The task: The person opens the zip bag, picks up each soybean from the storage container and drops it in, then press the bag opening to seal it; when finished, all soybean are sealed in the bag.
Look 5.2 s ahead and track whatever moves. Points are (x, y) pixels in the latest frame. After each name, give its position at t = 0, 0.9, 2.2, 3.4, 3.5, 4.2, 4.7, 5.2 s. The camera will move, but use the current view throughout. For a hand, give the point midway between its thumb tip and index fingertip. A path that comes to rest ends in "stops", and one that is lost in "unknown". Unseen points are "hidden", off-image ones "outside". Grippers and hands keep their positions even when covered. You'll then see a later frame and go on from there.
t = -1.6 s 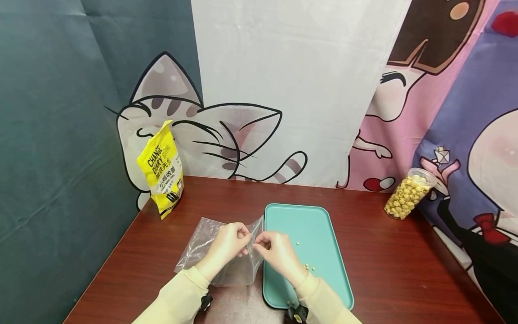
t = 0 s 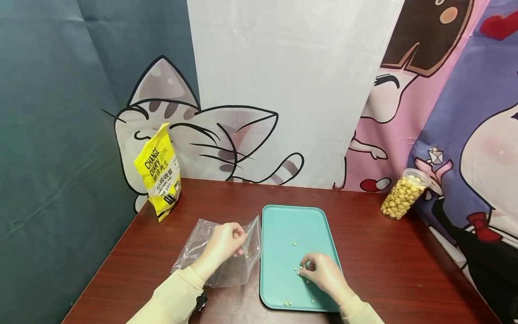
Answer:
small yellow soybean: hidden (304, 269) (276, 253) hidden hidden hidden hidden hidden
right hand: (300, 273) (305, 274) (276, 257) (257, 253) (259, 252) (281, 269) (288, 292) (287, 307)

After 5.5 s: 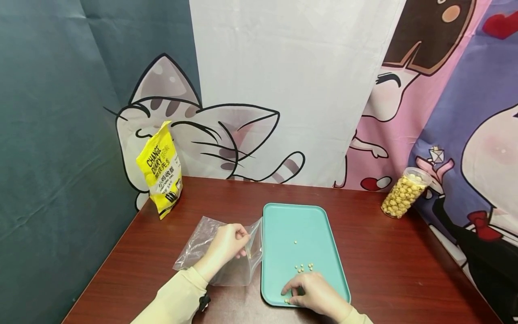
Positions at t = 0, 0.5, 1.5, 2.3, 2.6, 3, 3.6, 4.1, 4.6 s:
small yellow soybean: (288, 302) (286, 299) (257, 260) (253, 257) hidden hidden hidden hidden hidden
right hand: (285, 303) (286, 303) (256, 263) (253, 259) (260, 258) (271, 268) (279, 295) (279, 300) (282, 305)

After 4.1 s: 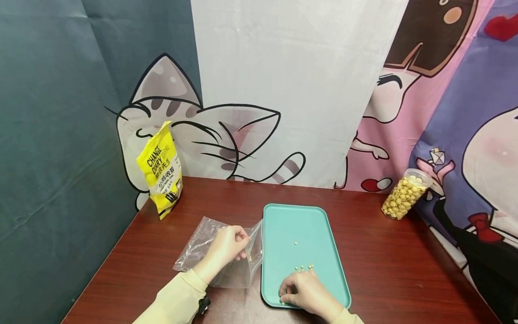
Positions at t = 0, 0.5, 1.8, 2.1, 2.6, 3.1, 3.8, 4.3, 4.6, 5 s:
small yellow soybean: (281, 301) (282, 301) (268, 260) (260, 256) hidden hidden hidden hidden hidden hidden
right hand: (279, 301) (282, 306) (267, 262) (259, 258) (260, 256) (274, 258) (302, 265) (301, 272) stops

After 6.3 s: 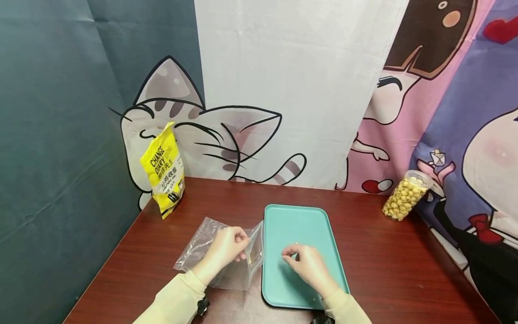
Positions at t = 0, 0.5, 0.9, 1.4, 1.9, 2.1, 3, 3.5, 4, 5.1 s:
small yellow soybean: (283, 257) (262, 251) (256, 253) hidden hidden hidden hidden hidden hidden hidden
small yellow soybean: (312, 270) (312, 270) (312, 270) (312, 270) (312, 270) (312, 270) (312, 270) (313, 268) (305, 260) (259, 253)
right hand: (283, 259) (260, 254) (255, 255) (259, 255) (279, 257) (288, 261) (314, 271) (313, 271) (305, 263) (258, 255)

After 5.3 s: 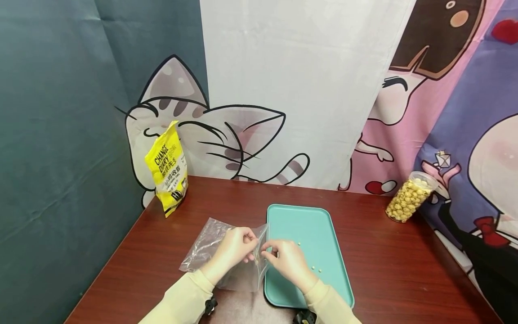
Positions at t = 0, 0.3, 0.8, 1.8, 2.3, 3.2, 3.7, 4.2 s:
small yellow soybean: (320, 270) (320, 270) hidden hidden (319, 270) (303, 256) (274, 252) (263, 254)
right hand: (261, 254) (265, 252) (273, 250) (317, 268) (321, 274) (301, 261) (272, 255) (261, 257)

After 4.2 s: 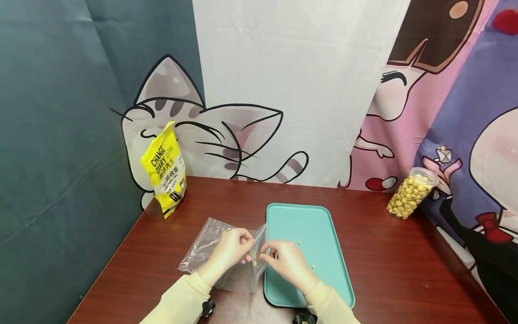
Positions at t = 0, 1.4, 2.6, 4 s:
small yellow soybean: (308, 271) (308, 271) (309, 276) (256, 250)
right hand: (260, 258) (304, 270) (314, 280) (256, 255)

